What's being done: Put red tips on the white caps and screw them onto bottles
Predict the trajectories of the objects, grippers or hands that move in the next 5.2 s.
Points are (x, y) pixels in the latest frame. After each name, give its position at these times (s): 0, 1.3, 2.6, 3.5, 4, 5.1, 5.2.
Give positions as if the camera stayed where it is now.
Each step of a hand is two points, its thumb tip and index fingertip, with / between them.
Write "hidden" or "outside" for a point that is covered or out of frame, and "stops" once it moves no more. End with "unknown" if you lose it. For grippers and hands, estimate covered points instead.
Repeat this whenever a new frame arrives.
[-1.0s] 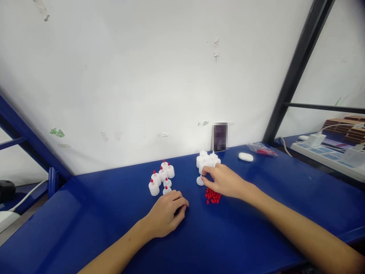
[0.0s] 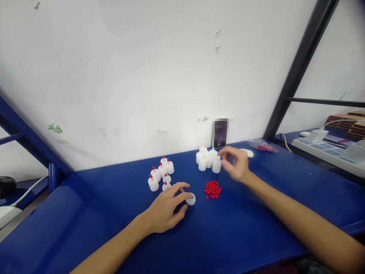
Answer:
left hand: (183, 207)/(193, 200) (184, 207)/(193, 202) (183, 206)/(193, 202) (183, 206)/(192, 203) (183, 206)/(181, 209) stops
right hand: (218, 159)/(217, 158) (220, 143)/(229, 136) (222, 147)/(224, 142) (224, 144)/(226, 150) (221, 147)/(220, 147) (219, 151)/(215, 138) (219, 151)/(216, 138)

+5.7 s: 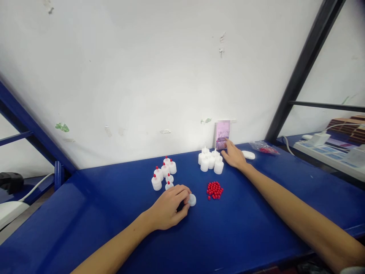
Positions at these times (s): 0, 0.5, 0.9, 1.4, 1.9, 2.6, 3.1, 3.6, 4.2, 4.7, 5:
small red tip: (209, 198) (209, 198) (208, 198) hidden hidden (191, 200) (191, 202) (187, 209) (188, 209) (189, 210) (189, 201)
left hand: (186, 206)/(185, 208) (188, 207)/(184, 208) (189, 208)/(182, 207) (188, 208)/(181, 206) (189, 208)/(178, 209) (195, 217)/(184, 206) (195, 209)/(187, 212) (195, 216)/(186, 212) (196, 219)/(183, 213) (195, 216)/(193, 200) (189, 211)/(195, 193)
right hand: (223, 150)/(223, 143) (219, 160)/(220, 161) (210, 193)/(212, 194) (196, 189)/(195, 189) (193, 199)/(192, 199) (193, 202)/(195, 204) (193, 202)/(192, 205) (190, 210)/(191, 210) (190, 215)/(195, 217) (192, 208)/(193, 212) (191, 202)/(191, 204)

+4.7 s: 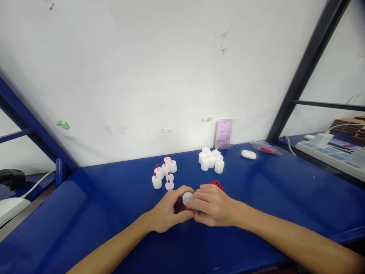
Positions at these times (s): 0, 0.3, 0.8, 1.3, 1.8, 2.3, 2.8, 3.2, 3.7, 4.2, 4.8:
white nozzle cap: (188, 199) (187, 200) (174, 180) (171, 173) (171, 175) stops
small red tip: (189, 209) (189, 200) (172, 175) (169, 169) (167, 168) hidden hidden hidden (168, 171) stops
left hand: (194, 215)/(193, 199) (189, 210)/(195, 192) (175, 183)/(177, 180) (172, 179)/(174, 170) (171, 180)/(173, 170) (171, 180)/(174, 171) (170, 180)/(174, 170) (171, 184)/(178, 176) (181, 201)/(187, 201) stops
right hand: (192, 207)/(193, 211) (191, 201)/(191, 203) (191, 196)/(202, 199) (194, 193)/(205, 199) (198, 182)/(207, 189) (210, 182)/(208, 184) (214, 200)/(214, 199) (207, 194)/(206, 194) (205, 164)/(203, 164) (204, 162)/(202, 162) (204, 162)/(200, 159)

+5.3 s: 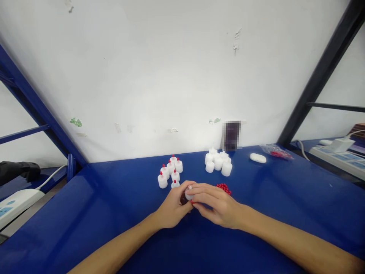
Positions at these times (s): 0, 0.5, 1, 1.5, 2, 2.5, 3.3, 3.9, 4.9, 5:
white nozzle cap: (189, 193) (191, 195) (190, 198) (190, 197) (189, 196) (188, 201) (190, 194) (189, 196) (184, 197) (182, 194)
small red tip: (192, 202) (198, 192) (196, 196) (191, 204) (190, 202) (190, 204) (192, 202) (192, 203) (185, 198) (181, 192)
left hand: (199, 203)/(199, 193) (197, 202)/(200, 195) (200, 207)/(198, 204) (199, 206)/(189, 215) (198, 205)/(198, 199) (198, 208)/(195, 209) (200, 207)/(198, 201) (200, 207)/(195, 202) (191, 197)/(192, 201) (184, 190)/(189, 196)
right hand: (197, 205)/(191, 203) (201, 194)/(199, 194) (201, 197)/(195, 199) (204, 193)/(195, 193) (205, 191)/(196, 193) (205, 191)/(197, 193) (205, 193)/(197, 196) (204, 199)/(195, 197) (211, 174)/(208, 165) (211, 174)/(208, 165)

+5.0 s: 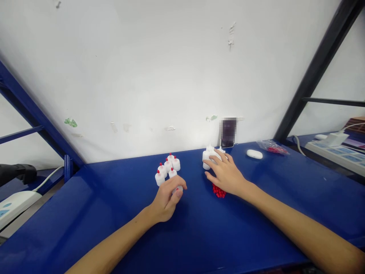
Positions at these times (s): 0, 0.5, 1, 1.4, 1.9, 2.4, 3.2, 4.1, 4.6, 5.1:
white nozzle cap: (178, 191) (163, 173) (164, 172) (166, 172) (167, 172) (169, 171) (171, 169) (174, 169) hidden hidden
small red tip: (177, 190) (161, 171) (165, 170) (168, 169) (172, 168) (173, 169) hidden hidden hidden (170, 166)
white nozzle cap: (206, 163) (195, 178) (193, 184) (192, 185) stops
left hand: (180, 187)/(185, 193) (163, 171)/(168, 167) (171, 169)/(171, 169) (170, 171)/(175, 163) (171, 172)/(170, 170) (164, 181)/(171, 175) (172, 168)/(174, 165) (169, 168)/(173, 167) (169, 173)/(174, 171) (176, 185)/(182, 181)
right hand: (207, 171)/(204, 162) (201, 186)/(192, 179) (199, 193)/(188, 188) (199, 192)/(188, 188) (199, 191)/(189, 188) (199, 193)/(189, 189) (197, 193)/(189, 191) (198, 191)/(189, 190) stops

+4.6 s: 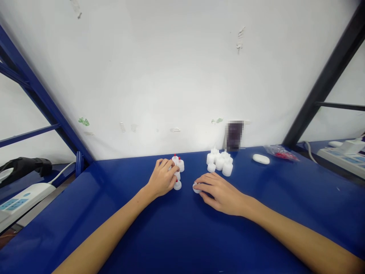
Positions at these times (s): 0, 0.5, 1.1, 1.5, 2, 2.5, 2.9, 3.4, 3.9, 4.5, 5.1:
white nozzle cap: (197, 188) (197, 188) (192, 192) (192, 195) (193, 198) (194, 199) (194, 196) (193, 198) (189, 200) (191, 194) (192, 194)
small red tip: hidden hidden hidden hidden hidden hidden (201, 187) (200, 194) (195, 202) (194, 201) (193, 199)
left hand: (174, 173)/(178, 172) (180, 185)/(186, 181) (200, 196)/(198, 197) (199, 195)/(195, 201) (200, 200)/(196, 203) (201, 205)/(198, 205) (201, 200)/(203, 199) (202, 210)/(200, 205) (202, 214)/(193, 210) (199, 200)/(203, 188) (197, 205)/(201, 196)
right hand: (202, 193)/(193, 191) (204, 191)/(194, 189) (206, 197)/(190, 193) (220, 184)/(217, 182) (221, 183)/(220, 186) (217, 181)/(217, 183) (204, 188)/(203, 189) (201, 195)/(199, 195) (199, 203)/(196, 203) (199, 200)/(195, 201) (197, 204)/(195, 199)

